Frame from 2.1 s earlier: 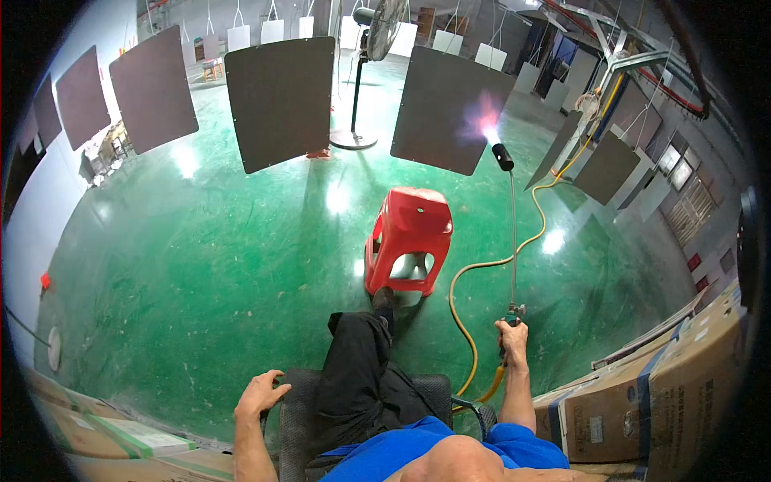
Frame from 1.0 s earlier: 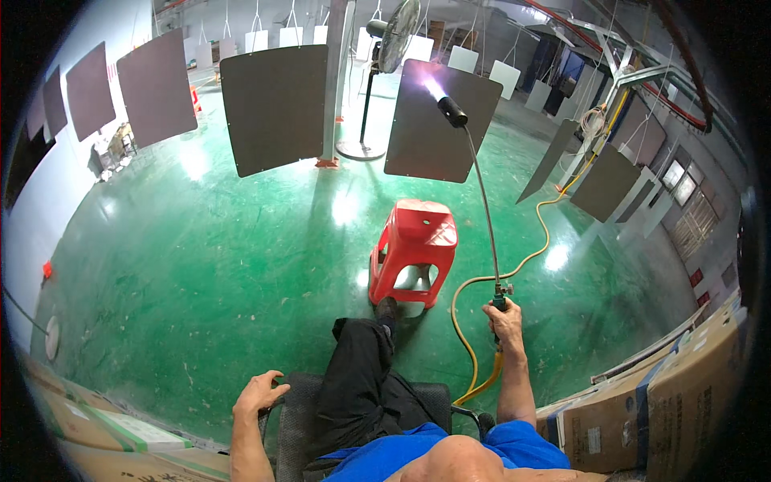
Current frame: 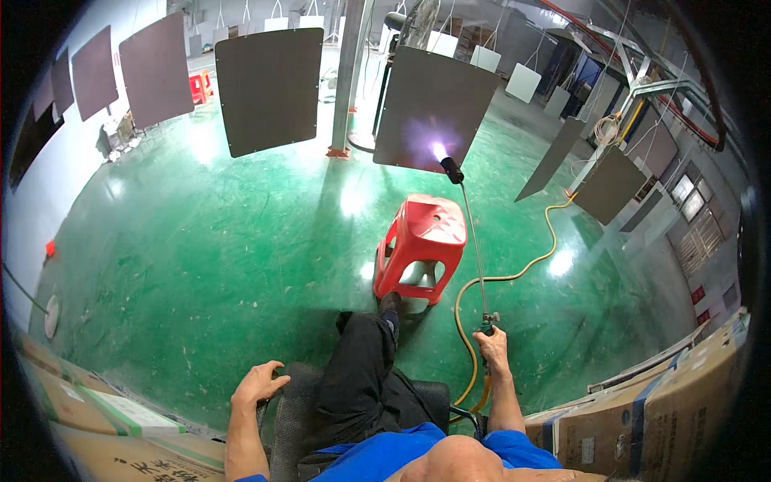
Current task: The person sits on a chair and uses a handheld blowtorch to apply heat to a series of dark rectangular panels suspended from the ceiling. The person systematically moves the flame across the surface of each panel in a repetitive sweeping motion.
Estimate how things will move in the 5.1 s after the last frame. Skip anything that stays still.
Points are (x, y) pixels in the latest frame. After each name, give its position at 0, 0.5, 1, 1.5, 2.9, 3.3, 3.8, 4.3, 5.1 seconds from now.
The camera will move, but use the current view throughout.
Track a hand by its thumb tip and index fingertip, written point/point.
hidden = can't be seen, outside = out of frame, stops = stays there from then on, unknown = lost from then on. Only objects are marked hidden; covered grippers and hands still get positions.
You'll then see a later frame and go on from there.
long gas blowtorch with yellow hose: (475, 247) (476, 219) (474, 195) (424, 228) (481, 217) (489, 200) (519, 243) (527, 238) (499, 268)
left hand: (287, 379)/(279, 365) (288, 378)/(280, 365) (289, 379)/(280, 365) (294, 382)/(285, 368) (300, 389)/(292, 375) (297, 390)/(289, 376) (316, 360)/(307, 343) (331, 333)/(323, 324) (307, 366)/(298, 354)
right hand: (475, 334)/(481, 334) (477, 315)/(483, 316) (472, 294)/(477, 293) (450, 320)/(459, 319) (483, 322)/(488, 324) (486, 307)/(492, 307) (492, 341)/(496, 342) (502, 335)/(507, 335) (491, 363)/(494, 362)

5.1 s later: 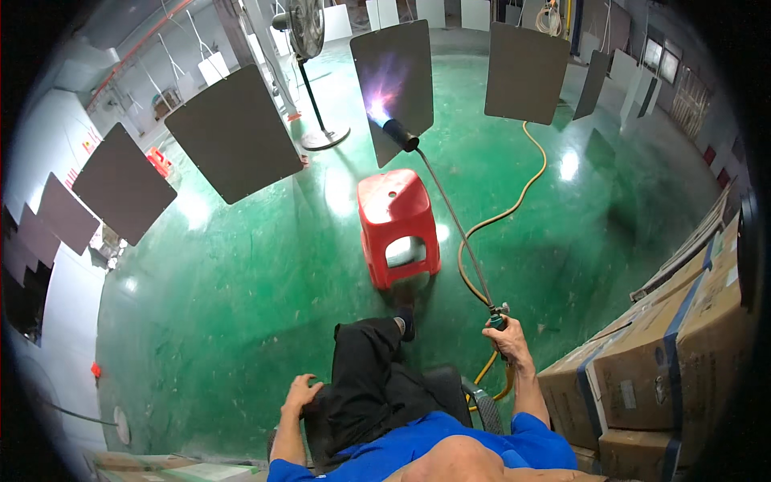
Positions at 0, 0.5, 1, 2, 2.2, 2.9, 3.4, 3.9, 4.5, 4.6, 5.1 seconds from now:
long gas blowtorch with yellow hose: (459, 227) (450, 253) (450, 232) (461, 160) (458, 155) (411, 190) (419, 218) (415, 175) (371, 194) (372, 211) (389, 229)
left hand: (322, 385)/(313, 376) (272, 419)/(270, 418) (281, 431)/(268, 430) stops
right hand: (485, 330)/(490, 328) (479, 343)/(484, 340) (475, 313)/(479, 314) (478, 246)/(482, 245) (476, 245)/(480, 244) (457, 294)/(462, 289) (457, 300)/(463, 297) (448, 268)/(452, 266) (428, 287)/(434, 282) (430, 295)/(435, 290) (442, 305)/(447, 297)

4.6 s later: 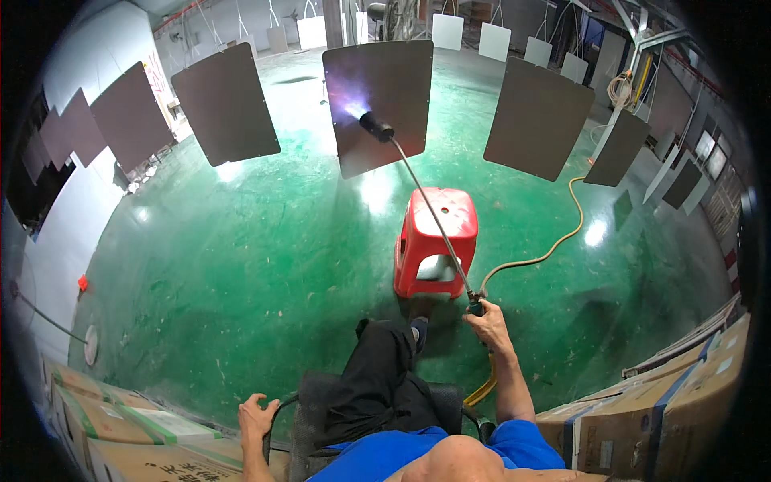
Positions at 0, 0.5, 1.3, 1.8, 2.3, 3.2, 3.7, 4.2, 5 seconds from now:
long gas blowtorch with yellow hose: (437, 221) (443, 242) (530, 194) (505, 218) (491, 251) (524, 264) (547, 227) (529, 201) (490, 240)
left hand: (277, 403)/(262, 398) (278, 404)/(262, 399) (284, 389)/(273, 381) stops
right hand: (466, 315)/(471, 312) (470, 328)/(475, 323) (514, 293)/(519, 296) (500, 308)/(507, 309) (490, 331)/(497, 332) (508, 346)/(511, 349) (525, 316)/(529, 318) (513, 302)/(519, 303) (494, 339)/(499, 337)

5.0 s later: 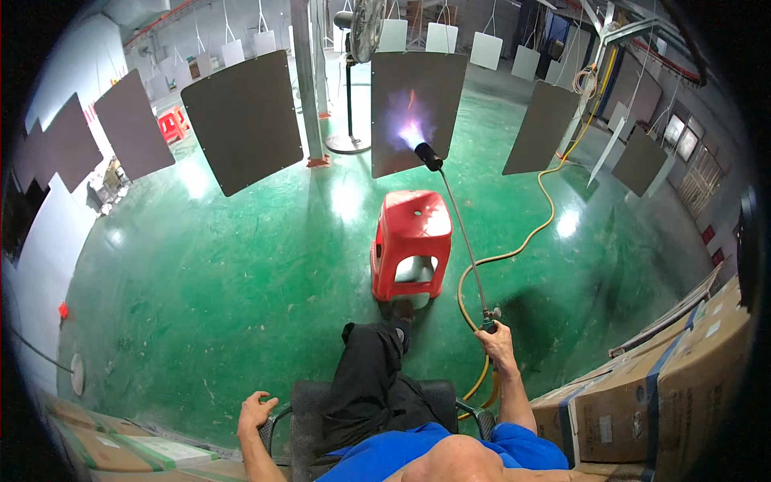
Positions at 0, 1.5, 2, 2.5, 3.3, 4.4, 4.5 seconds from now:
long gas blowtorch with yellow hose: (465, 237) (432, 191) (411, 237) (442, 250) (520, 212) (485, 268) (488, 268)
right hand: (478, 332)/(483, 330) (452, 295)/(459, 293) (449, 325)/(456, 321) (465, 332)/(472, 328) (506, 306)/(511, 306) (486, 348)/(490, 348) (486, 347)/(490, 348)

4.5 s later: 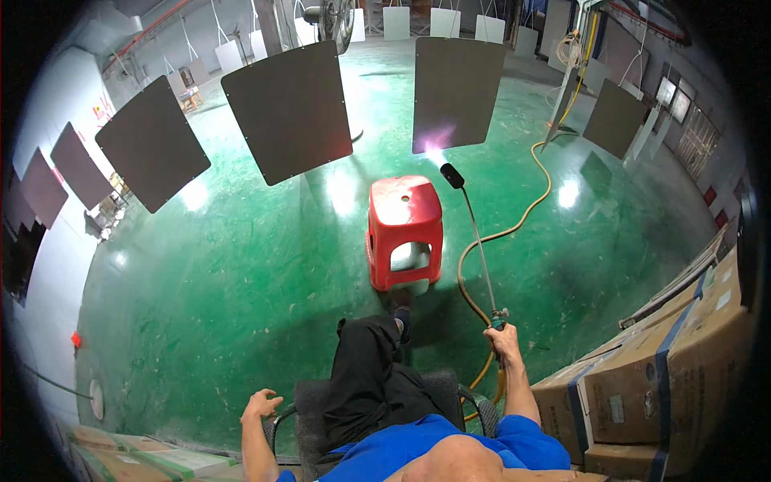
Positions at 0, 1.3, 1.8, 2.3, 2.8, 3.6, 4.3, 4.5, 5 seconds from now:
long gas blowtorch with yellow hose: (482, 248) (521, 192) (502, 179) (470, 214) (471, 232) (461, 173) (425, 207) (418, 225) (420, 238)
left hand: (281, 401)/(272, 394) (283, 396)/(273, 389) (282, 395)/(272, 388) (281, 397)/(271, 390) (279, 395)/(268, 387) (274, 386)/(262, 376) (283, 385)/(272, 374) stops
right hand: (487, 330)/(491, 331) (516, 280)/(521, 279) (505, 282)/(510, 281) (488, 313)/(492, 311) (486, 317)/(491, 316) (476, 281)/(481, 278) (464, 311)/(470, 307) (459, 320)/(464, 316) (457, 324)/(464, 320)

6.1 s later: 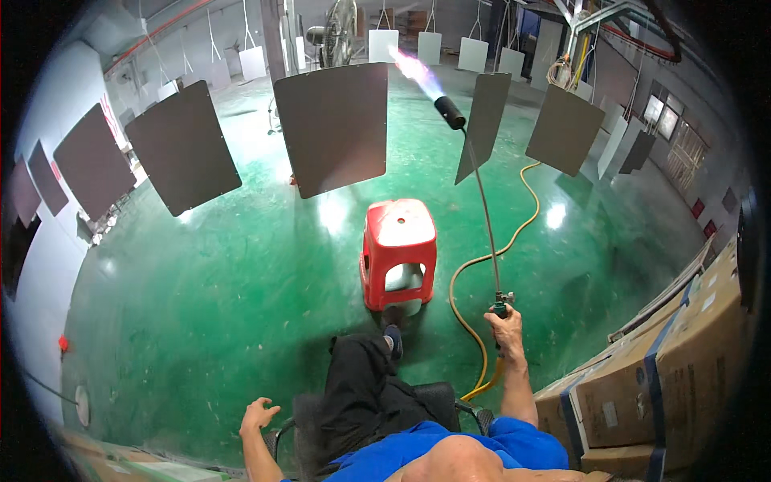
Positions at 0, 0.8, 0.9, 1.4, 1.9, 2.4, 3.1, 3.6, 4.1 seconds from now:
long gas blowtorch with yellow hose: (487, 214) (509, 235) (506, 242) (512, 221) (486, 259) (479, 241) (456, 264) (464, 267) (480, 253)
right hand: (487, 313)/(492, 311) (501, 328)/(505, 327) (500, 333)/(503, 332) (503, 319)/(507, 317) (488, 346)/(491, 345) (483, 338)/(487, 336) (470, 347)/(474, 345) (472, 343)/(475, 343) (482, 326)/(484, 328)

